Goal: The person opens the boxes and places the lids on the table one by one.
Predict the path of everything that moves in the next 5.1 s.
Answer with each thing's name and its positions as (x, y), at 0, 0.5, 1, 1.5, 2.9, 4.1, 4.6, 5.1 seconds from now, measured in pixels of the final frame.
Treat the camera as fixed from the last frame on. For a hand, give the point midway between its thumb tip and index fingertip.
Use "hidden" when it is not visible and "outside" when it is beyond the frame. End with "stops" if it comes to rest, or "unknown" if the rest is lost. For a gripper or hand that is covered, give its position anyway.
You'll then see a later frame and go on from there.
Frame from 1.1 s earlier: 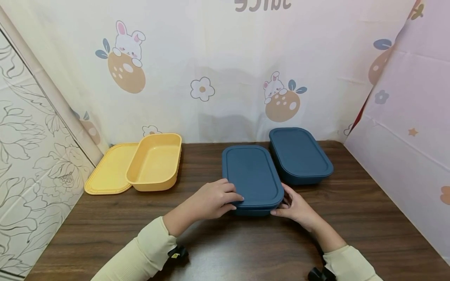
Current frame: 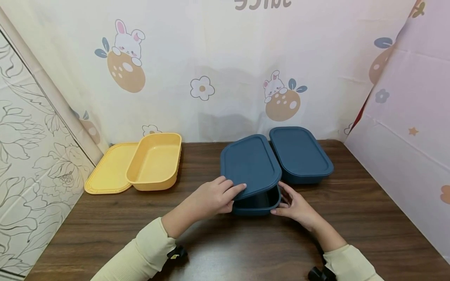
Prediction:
dark blue plastic lid: (250, 165) (245, 161) (241, 161) (239, 161) (229, 157) (220, 154) (216, 154) (214, 154)
dark blue box base: (252, 186) (252, 186) (252, 186) (252, 186) (252, 186) (252, 186) (252, 186) (248, 178)
left hand: (246, 193) (241, 193) (236, 194) (233, 195) (225, 194) (220, 190) (221, 192) (217, 190)

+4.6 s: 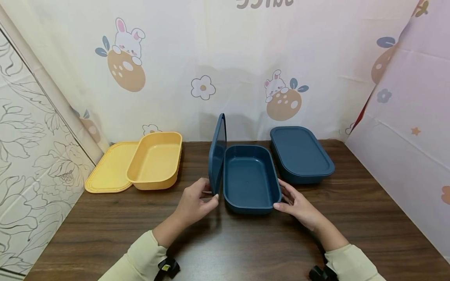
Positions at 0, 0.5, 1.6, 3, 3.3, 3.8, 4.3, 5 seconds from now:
dark blue plastic lid: (217, 154) (215, 154) (211, 156) (208, 158) (208, 159) stops
left hand: (221, 192) (218, 191) (216, 187) (214, 183) (214, 182) (214, 183) (214, 182) (211, 180)

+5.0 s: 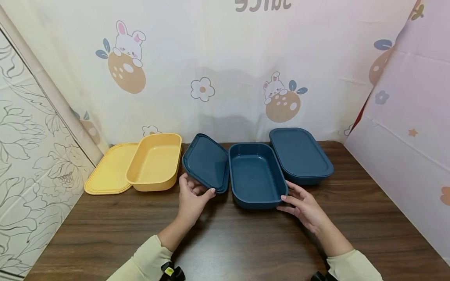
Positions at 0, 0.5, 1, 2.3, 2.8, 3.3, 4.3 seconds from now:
left hand: (211, 180) (208, 179) (207, 180) (204, 181) (204, 186) (200, 190) (207, 191)

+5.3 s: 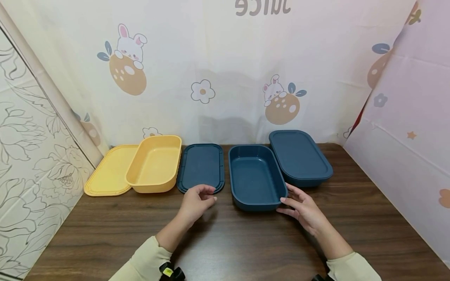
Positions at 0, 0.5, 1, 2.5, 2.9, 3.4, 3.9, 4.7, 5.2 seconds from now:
dark blue box base: (257, 178) (257, 178) (255, 177) (250, 172) (249, 170) (248, 169) (248, 168) (247, 166) (246, 165)
left hand: (222, 196) (238, 190) (242, 190) (237, 184) (236, 182) (236, 181) (236, 180) (235, 177) (234, 175)
right hand: (290, 192) (292, 191) (288, 192) (280, 185) (280, 184) (279, 182) (278, 181) (278, 179) unknown

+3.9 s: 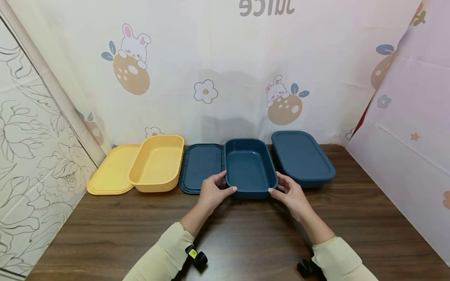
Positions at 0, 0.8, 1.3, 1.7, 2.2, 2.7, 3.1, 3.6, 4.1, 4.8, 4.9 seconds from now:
left hand: (238, 180) (237, 177) (237, 175) (237, 174) (236, 171) (236, 170) (236, 171) (236, 174) (235, 177) (238, 186) (239, 187)

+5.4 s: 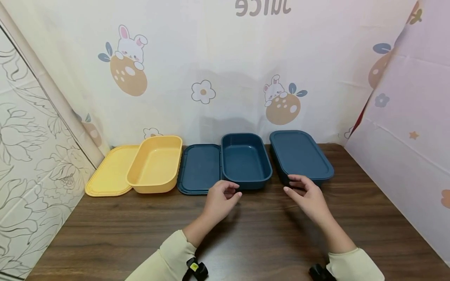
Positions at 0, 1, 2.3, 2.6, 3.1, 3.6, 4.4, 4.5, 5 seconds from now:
left hand: (247, 192) (270, 197) (293, 195) (296, 191) (298, 181) (295, 172) (295, 168) (296, 169) (297, 172)
right hand: (294, 182) (317, 181) (341, 175) (341, 173) (339, 169) (337, 165) (336, 167) (337, 168) (338, 170)

